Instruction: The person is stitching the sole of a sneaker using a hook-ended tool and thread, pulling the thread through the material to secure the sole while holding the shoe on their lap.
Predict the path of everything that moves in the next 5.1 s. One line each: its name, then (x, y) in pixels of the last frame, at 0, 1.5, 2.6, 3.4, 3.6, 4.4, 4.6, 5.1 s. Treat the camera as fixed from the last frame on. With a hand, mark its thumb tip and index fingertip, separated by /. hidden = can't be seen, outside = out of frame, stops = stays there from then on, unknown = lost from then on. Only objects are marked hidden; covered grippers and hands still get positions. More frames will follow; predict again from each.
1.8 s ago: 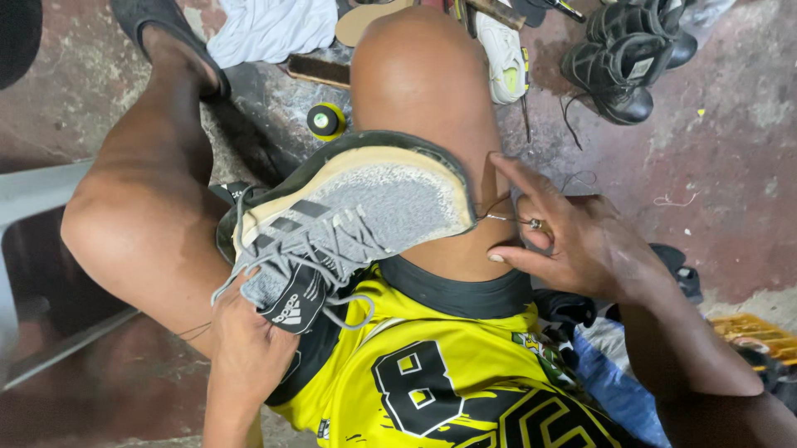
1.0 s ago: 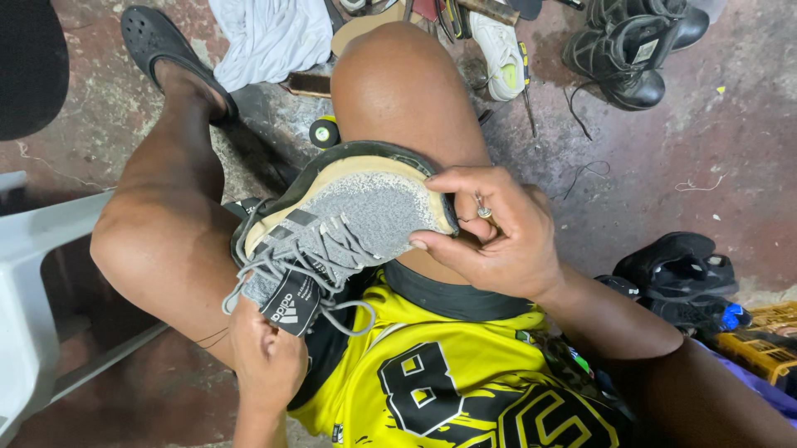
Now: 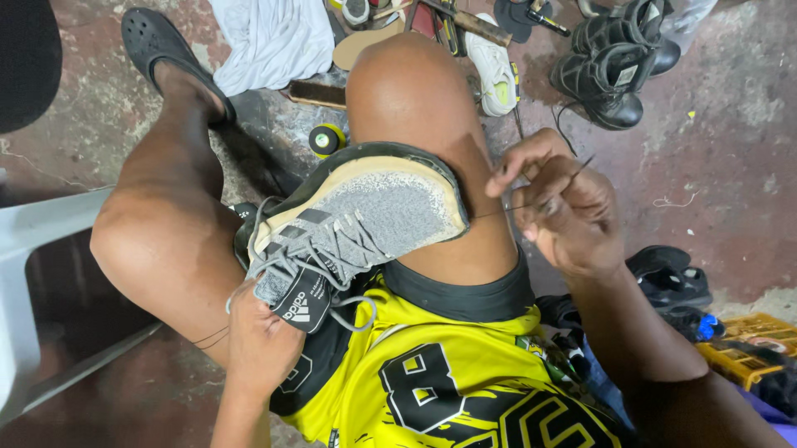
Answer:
gray knit Adidas sneaker: (351, 227) (447, 207) (444, 210) (437, 214) (442, 209) (396, 201) (391, 204) (383, 198)
wooden-handled hook awl: (548, 205) (517, 219) (530, 223) (519, 232) (518, 230) (487, 216) (484, 214) (478, 201)
black stitching thread: (504, 210) (495, 188) (492, 197) stops
left hand: (309, 293)/(310, 285) (483, 235)/(454, 133) (477, 245)/(446, 148) (484, 247)/(439, 152) (477, 236)/(442, 152) (460, 232)/(442, 159) (458, 227)/(439, 161) (455, 218)/(434, 158)
right hand: (538, 204)/(533, 212) (502, 223)/(482, 202) (517, 225)/(493, 203) (512, 237)/(481, 212) (509, 238)/(478, 213) (526, 247)/(489, 205) (530, 244)/(488, 202) (515, 220)/(483, 204)

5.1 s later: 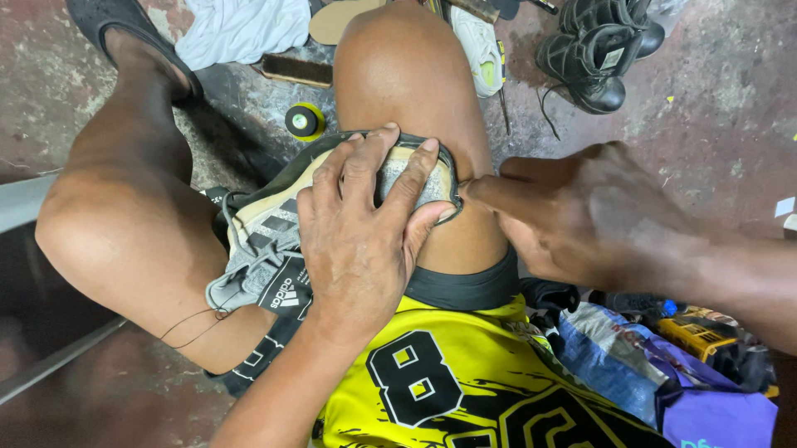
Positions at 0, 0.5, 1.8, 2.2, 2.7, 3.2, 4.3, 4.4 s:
gray knit Adidas sneaker: (374, 193) (344, 221) (376, 208) (380, 207) (386, 207) (354, 203) (366, 235) (365, 235)
wooden-handled hook awl: (473, 197) (526, 214) (596, 204) (596, 204) (596, 204) (596, 204) (540, 216) (533, 217)
black stitching thread: (187, 327) (187, 327) (187, 327) (187, 343) (196, 336) (201, 338) (212, 328) (212, 330)
left hand: (451, 216)/(430, 151) (207, 282)/(157, 253) (325, 293)/(324, 261) (328, 299)/(321, 284) (321, 329)/(317, 322) (317, 303)/(317, 303) (341, 284)/(347, 260) (341, 281)/(347, 258)
right hand: (511, 217)/(478, 199) (491, 234)/(490, 197) (391, 249)/(376, 240) (397, 250)/(383, 239) (399, 250)/(389, 238) (320, 299)/(314, 292) (539, 225)/(532, 202) (539, 222)/(534, 207)

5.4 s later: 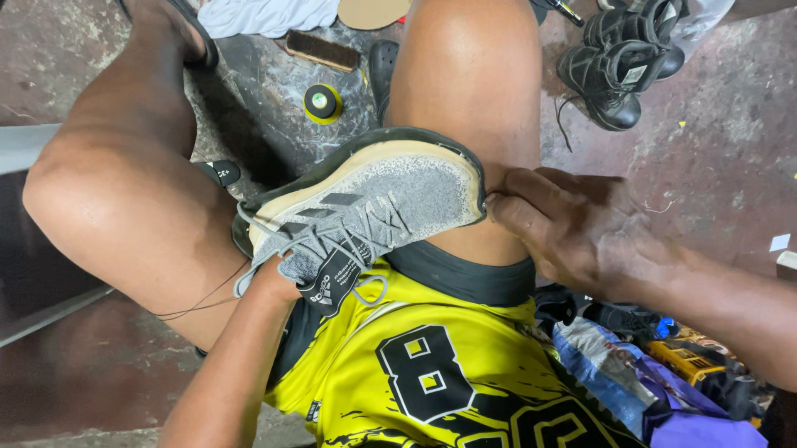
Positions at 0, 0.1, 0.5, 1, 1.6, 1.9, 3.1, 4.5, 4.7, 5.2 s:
gray knit Adidas sneaker: (364, 209) (362, 211) (360, 212) (356, 214) (362, 217) (358, 217) (381, 204) (395, 199) (406, 188) (394, 199)
wooden-handled hook awl: (498, 203) (499, 198) (499, 197) (502, 198) (540, 195) (545, 199) (564, 216) (625, 219) (617, 191) (617, 198)
black stitching thread: (205, 299) (204, 299) (200, 299) (189, 295) (200, 290) (202, 291) (539, 221) (531, 254) (558, 253) (530, 265)
left hand: (346, 249)/(356, 221) (345, 251)/(356, 222) (346, 254)/(355, 223) (335, 249)/(345, 225) (327, 254)/(337, 228) (327, 254)/(336, 227) (530, 246)/(522, 213) (545, 257)/(576, 149) (565, 258)/(582, 145) (561, 261)/(557, 138)
right hand: (523, 229)/(496, 205) (524, 227)/(500, 204) (524, 230)/(496, 202) (517, 219)/(507, 191) (510, 224)/(560, 194) (509, 219)/(526, 199) (537, 228)/(564, 218) (528, 250)/(525, 228) (563, 196)/(565, 184) (641, 168)/(631, 155)

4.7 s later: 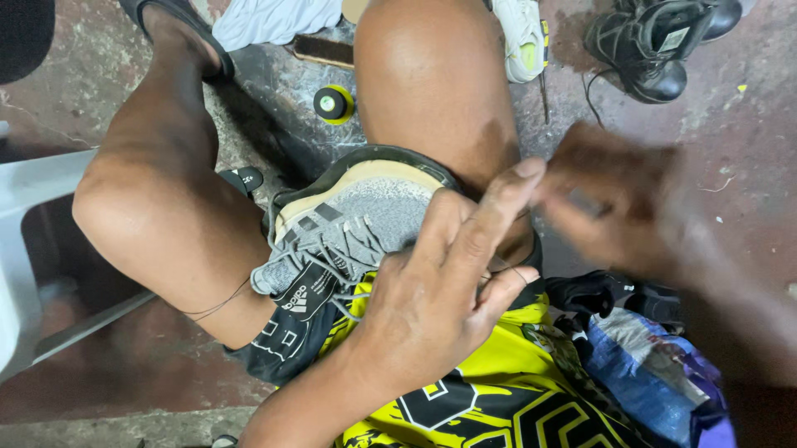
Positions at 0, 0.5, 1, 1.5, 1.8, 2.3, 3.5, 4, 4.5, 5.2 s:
gray knit Adidas sneaker: (351, 221) (337, 236) (359, 225) (332, 244) (337, 245) (339, 241) (352, 234) (347, 234) (351, 233) (340, 232)
wooden-handled hook awl: (583, 203) (571, 216) (556, 231) (519, 231) (500, 231) (501, 227) (519, 244) (506, 247) (553, 243) (579, 163)
black stitching thread: (521, 274) (505, 280) (504, 235) (535, 197) (490, 232) (500, 227) (534, 219) (479, 248) (503, 239) (452, 221)
left hand: (527, 279)/(517, 170) (520, 284)/(494, 163) (347, 293)/(308, 234) (262, 329)/(263, 338) (267, 315)/(271, 310) (122, 398)/(119, 408) (302, 288)/(309, 275) (300, 289)/(301, 277) (305, 292)/(312, 287) (306, 298)/(300, 301)
right hand: (544, 203)/(543, 191) (648, 155)/(637, 142) (542, 227)/(514, 180) (456, 241)/(468, 173) (444, 246)/(455, 186) (445, 237)/(459, 190) (475, 278)/(470, 169) (465, 267)/(476, 250) (534, 234)/(519, 243) (400, 246)/(422, 252)

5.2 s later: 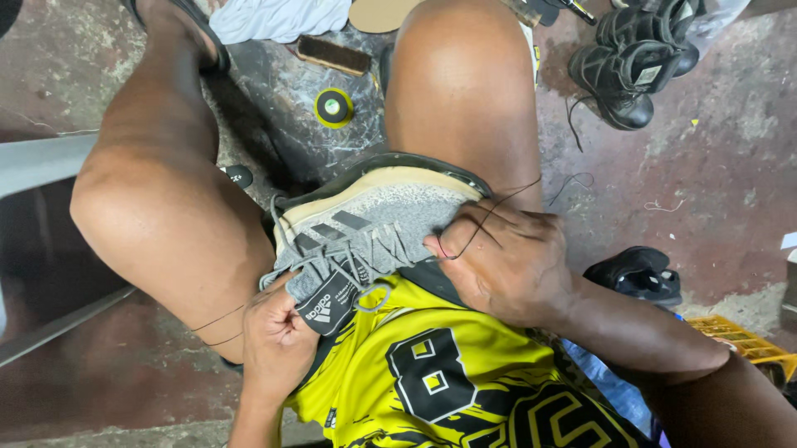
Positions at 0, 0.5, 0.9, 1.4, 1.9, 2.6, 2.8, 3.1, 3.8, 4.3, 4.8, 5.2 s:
gray knit Adidas sneaker: (367, 230) (379, 230) (400, 227) (408, 228) (402, 225) (412, 232) (411, 233) (411, 230) (367, 227) (364, 226) (423, 220) (421, 199)
wooden-handled hook awl: (608, 174) (611, 141) (579, 192) (539, 255) (534, 254) (534, 250) (530, 252) (534, 250) hidden hidden (602, 204) (610, 189)
black stitching thread: (479, 224) (508, 205) (497, 216) (537, 198) (537, 202) (537, 202) (537, 202) (537, 202) (537, 202) (537, 202) (233, 332) (231, 322)
left hand: (320, 297)/(313, 299) (212, 294)/(123, 279) (489, 259)/(489, 187) (494, 261)/(482, 198) (488, 261)/(478, 200) (482, 259)/(473, 198) (486, 260)/(472, 197) (485, 257)/(474, 197) (477, 249)/(469, 191) (474, 256)/(462, 198) (311, 337)/(273, 309) (187, 379)/(155, 373)
right hand: (434, 245)/(458, 251) (622, 132)/(571, 143) (581, 199)/(574, 186) (543, 251)/(518, 232) (538, 256)/(507, 230) (538, 252)/(503, 234) (537, 251)/(500, 235) (544, 252)/(502, 233) (543, 246)/(510, 219) (514, 231)/(523, 227) (571, 209)/(560, 202) (565, 194)/(560, 186)

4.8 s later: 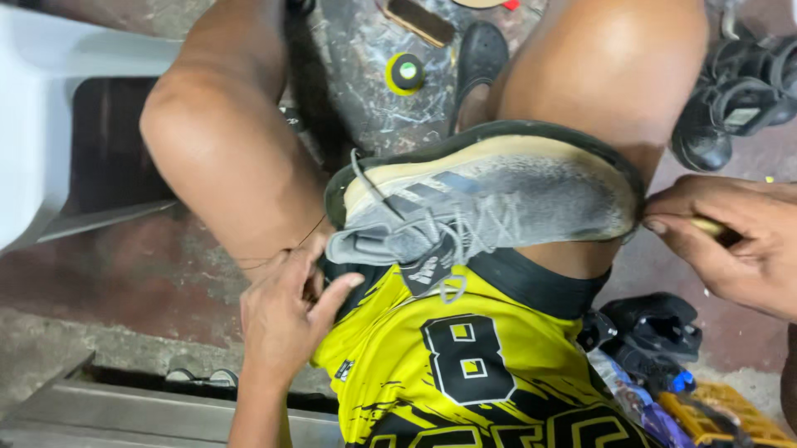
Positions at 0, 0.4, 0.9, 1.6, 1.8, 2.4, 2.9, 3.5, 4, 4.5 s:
gray knit Adidas sneaker: (486, 199) (481, 184) (475, 178) (447, 196) (447, 189) (422, 196) (389, 190) (391, 190) (381, 193) (384, 191)
wooden-handled hook awl: (700, 225) (701, 215) (708, 204) (624, 205) (624, 207) (648, 219) (580, 194) hidden hidden hidden
black stitching thread: (280, 253) (285, 240) (276, 232) (267, 246) (272, 234) (259, 239) (571, 232) (563, 240) (260, 231) (261, 229)
left hand: (348, 281)/(319, 243) (231, 282)/(206, 266) (322, 285)/(314, 281) (391, 275)/(395, 257) (405, 258)/(418, 232) (390, 254)/(401, 221) (362, 258)/(370, 226) (359, 245)/(366, 216) (359, 240)/(365, 214) (358, 233)/(364, 209)
right hand: (662, 222)/(651, 212) (648, 210)/(644, 201) (670, 208)/(661, 191) (647, 219)/(639, 199) (644, 218)/(637, 206) (655, 235)/(650, 214) (600, 210)/(606, 194) (583, 223)/(594, 217) (574, 229)/(576, 220) (571, 228)/(576, 218)

